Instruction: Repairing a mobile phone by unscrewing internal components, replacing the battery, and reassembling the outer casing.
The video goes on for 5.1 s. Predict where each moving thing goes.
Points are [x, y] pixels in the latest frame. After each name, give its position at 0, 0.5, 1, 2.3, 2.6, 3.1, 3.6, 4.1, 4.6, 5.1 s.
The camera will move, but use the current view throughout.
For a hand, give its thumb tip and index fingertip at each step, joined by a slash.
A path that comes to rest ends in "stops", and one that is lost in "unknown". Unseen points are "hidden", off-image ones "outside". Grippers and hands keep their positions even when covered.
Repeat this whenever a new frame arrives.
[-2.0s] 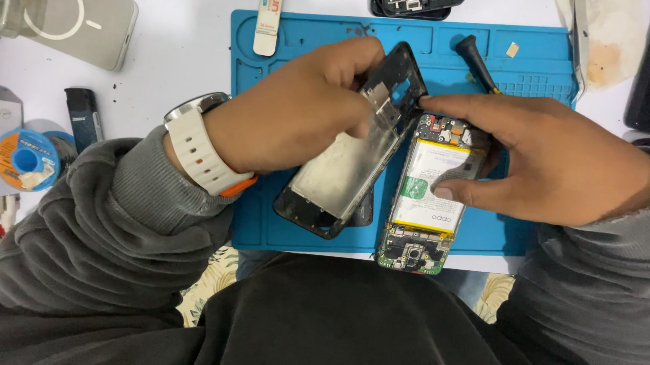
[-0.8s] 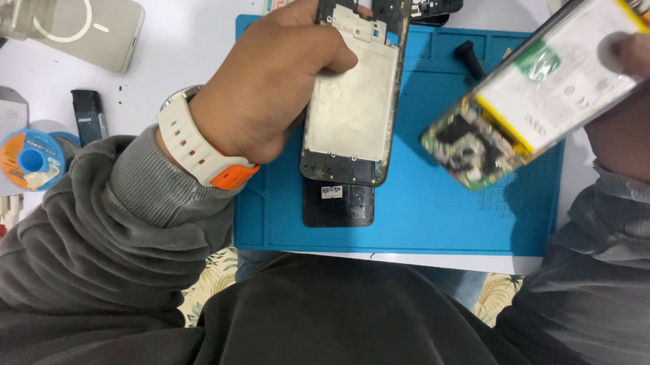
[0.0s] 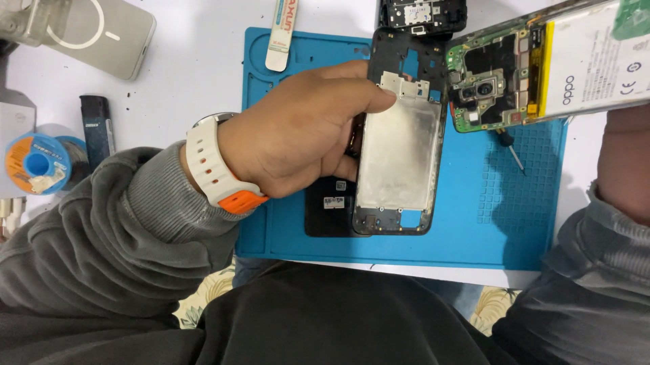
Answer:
black phone midframe with metal plate: [400, 132] [405, 130] [384, 139] hidden hidden hidden hidden [403, 190] [520, 97] [506, 99]
Oppo phone body with screen and battery: [522, 107] [489, 107] [444, 118] [424, 141] [420, 144] [429, 167] [414, 174] [402, 185] [520, 84] [506, 94]
left hand: [390, 95]/[370, 108] [362, 32]/[422, 54] [361, 21]/[431, 81] [397, 76]/[422, 93] [399, 77]/[408, 102] [422, 137]/[452, 110] [409, 125]/[407, 118] [428, 140]/[453, 124] [423, 131]/[464, 72] [423, 114]/[412, 130]

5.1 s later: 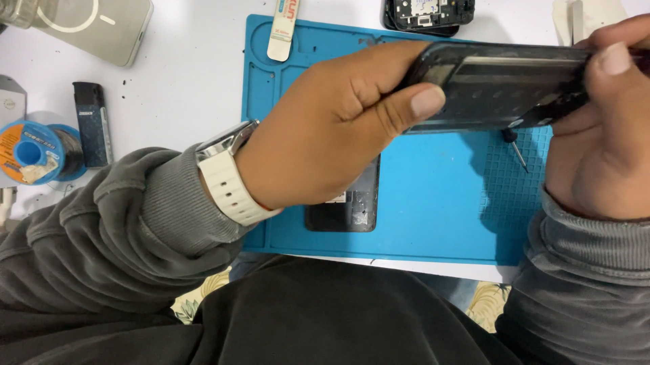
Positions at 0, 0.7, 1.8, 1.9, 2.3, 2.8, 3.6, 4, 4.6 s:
black phone midframe with metal plate: [513, 88] [518, 80] [506, 123] [513, 115] [519, 118] [533, 115] [499, 131] [493, 131] [521, 125]
Oppo phone body with screen and battery: [513, 83] [518, 80] [506, 115] [514, 106] [514, 103] [523, 100] [495, 117] [489, 117] [521, 120]
left hand: [431, 99]/[416, 117] [437, 127]/[472, 50] [448, 145]/[449, 136] [443, 136]/[445, 133] [439, 143]/[462, 106] [446, 137]/[459, 98] [442, 146]/[458, 114] [450, 153]/[461, 114] [452, 145]/[465, 110]
right hand: [607, 58]/[599, 39] [611, 42]/[601, 41] [567, 81]/[587, 62] [567, 85]/[592, 64] [506, 116]/[554, 84] [567, 110]/[588, 65] [512, 133]/[537, 110] [509, 134]/[537, 111] [629, 128]/[586, 93]

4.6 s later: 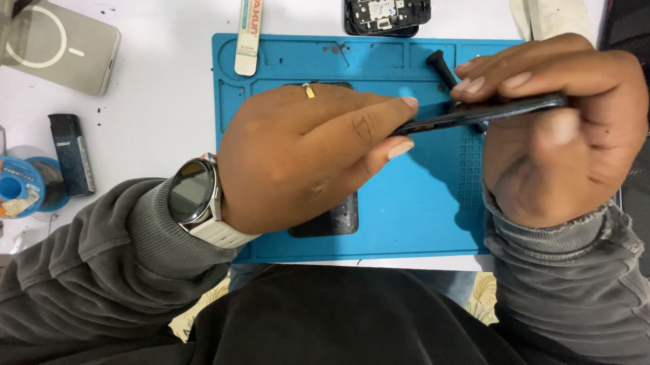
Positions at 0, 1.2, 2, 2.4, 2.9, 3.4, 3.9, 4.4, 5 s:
black phone midframe with metal plate: [462, 119] [407, 190] [399, 161] [400, 145] [385, 99] [379, 80] [354, 80] [355, 84] [384, 92]
Oppo phone body with screen and battery: [462, 114] [407, 190] [399, 161] [400, 145] [385, 99] [379, 80] [354, 80] [355, 84] [384, 92]
left hand: [403, 144]/[407, 110] [417, 151]/[353, 174] [368, 95]/[378, 120] [364, 72]/[347, 111] [331, 33]/[361, 51] [384, 120]/[392, 36] [366, 75]/[373, 49] [369, 81]/[360, 19] [393, 120]/[385, 34]
right hand: [556, 113]/[522, 82] [470, 96]/[454, 115] [464, 84]/[449, 116] [454, 91]/[436, 140] [433, 119]/[436, 148] [429, 122]/[427, 156] [366, 207]/[380, 208] [380, 176]/[393, 202] [402, 166]/[428, 198]

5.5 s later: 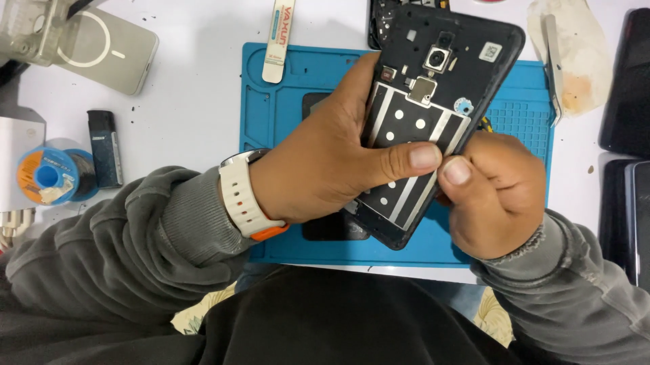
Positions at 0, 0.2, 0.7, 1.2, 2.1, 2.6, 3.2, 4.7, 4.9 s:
black phone midframe with metal plate: [429, 127] [430, 125] [433, 147] [459, 102] [478, 88] [493, 116] [443, 190] [443, 186] [441, 184]
Oppo phone body with screen and battery: [429, 127] [430, 125] [433, 147] [459, 102] [478, 88] [493, 116] [443, 190] [443, 186] [441, 184]
black phone back cover: [332, 223] [332, 223] [332, 223] [332, 223] [332, 223] [332, 223] [332, 223] [334, 177] [342, 189]
left hand: [429, 158]/[424, 58] [430, 159]/[428, 61] [432, 178]/[431, 84] [418, 142]/[414, 186] [425, 171]/[435, 162] [361, 73]/[358, 56] [318, 100]/[320, 100] [368, 78]/[336, 91] [344, 58]/[338, 76]
right hand: [453, 161]/[465, 198] [454, 158]/[459, 196] [513, 96]/[492, 156] [518, 71]/[441, 102] [539, 71]/[465, 90] [513, 95]/[540, 26] [451, 173]/[471, 110] [447, 171]/[473, 103] [479, 125]/[494, 87]

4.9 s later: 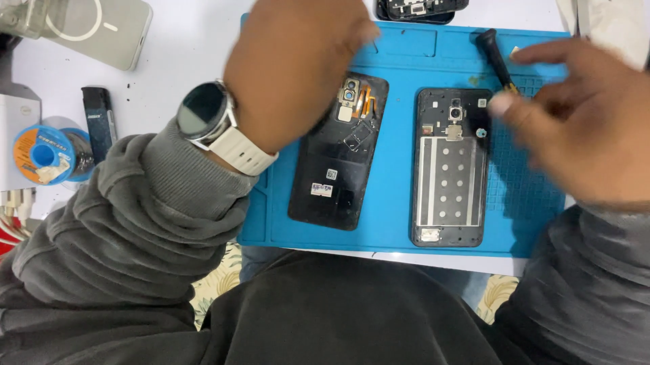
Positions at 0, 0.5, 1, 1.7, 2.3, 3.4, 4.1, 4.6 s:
black and yellow screwdriver: [503, 76] [522, 61] [583, 48] [546, 89] [573, 70] [581, 76] [557, 59] [536, 74]
tiny screw: hidden hidden hidden [424, 93] [428, 93] [439, 96] [446, 119] [439, 123]
left hand: [350, 24]/[344, 45] [400, 88]/[383, 96] [413, 80]/[403, 101] [407, 76]/[395, 113] [415, 76]/[399, 113] [395, 37]/[402, 80] outside/[336, 19] outside/[341, 22]
right hand: [497, 100]/[515, 57] [523, 68]/[536, 74] [632, 42]/[587, 28] [597, 105]/[563, 70] [591, 88]/[546, 71] [587, 88]/[561, 62] [521, 82]/[585, 12] [504, 97]/[567, 24]

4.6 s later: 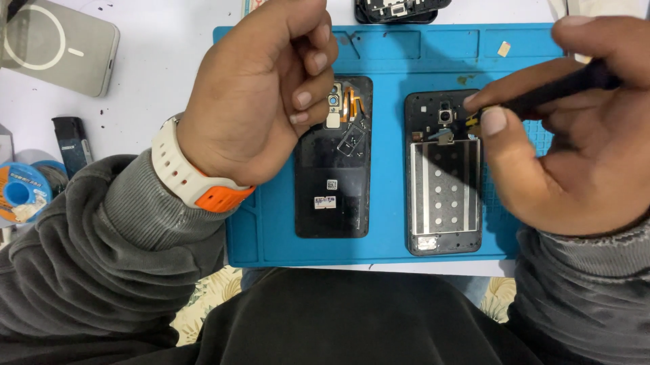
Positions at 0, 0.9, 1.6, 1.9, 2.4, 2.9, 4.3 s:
black and yellow screwdriver: [523, 103] [507, 136] [499, 136] [498, 135] [498, 126] [544, 103] [547, 106]
left hand: [317, 17]/[311, 45] [311, 17]/[306, 46] [316, 17]/[304, 44] [318, 18]/[305, 50] [316, 23]/[299, 53] [355, 134]/[357, 147] [356, 139]/[364, 130]
right hand: [493, 108]/[555, 32] [525, 153]/[510, 94] [502, 162]/[490, 110] [492, 153]/[542, 107] [496, 150]/[549, 66] [516, 97]/[533, 95] [531, 93]/[539, 96]

